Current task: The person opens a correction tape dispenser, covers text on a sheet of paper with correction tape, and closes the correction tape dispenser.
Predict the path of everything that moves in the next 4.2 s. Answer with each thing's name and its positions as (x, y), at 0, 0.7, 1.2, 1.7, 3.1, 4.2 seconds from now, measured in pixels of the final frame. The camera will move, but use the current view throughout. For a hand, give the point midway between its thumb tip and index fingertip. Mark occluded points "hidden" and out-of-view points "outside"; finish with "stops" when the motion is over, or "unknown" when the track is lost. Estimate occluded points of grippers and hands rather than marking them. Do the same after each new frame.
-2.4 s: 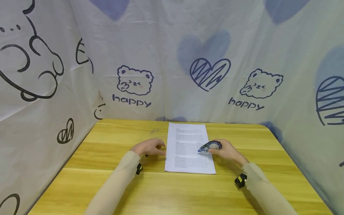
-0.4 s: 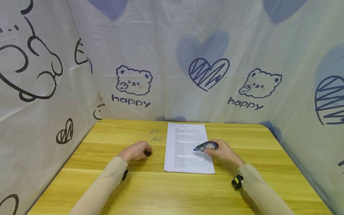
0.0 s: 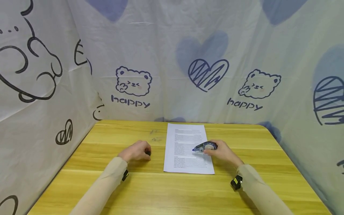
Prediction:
blue correction tape dispenser: (206, 148) (203, 145) (200, 145) (198, 145) (196, 147) (193, 147)
small dark dispenser cap: (148, 153) (161, 146) (174, 144) (179, 145) (181, 147) (180, 148)
left hand: (151, 154) (166, 147) (178, 145) (183, 145) (186, 146) (186, 147)
right hand: (201, 146) (198, 140) (195, 139) (194, 140) (192, 141) (189, 142)

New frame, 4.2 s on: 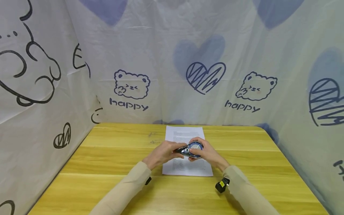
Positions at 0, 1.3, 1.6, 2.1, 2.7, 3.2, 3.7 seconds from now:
blue correction tape dispenser: (191, 150) (183, 146) (180, 146) (176, 145) (175, 146) (161, 143) (143, 145)
small dark dispenser cap: (178, 150) (177, 136) (177, 134) (175, 134) (173, 136) (159, 134) (140, 136)
left hand: (184, 150) (184, 143) (183, 144) (180, 144) (179, 147) (166, 143) (149, 143)
right hand: (187, 145) (180, 141) (179, 141) (178, 141) (178, 143) (185, 145) (199, 145)

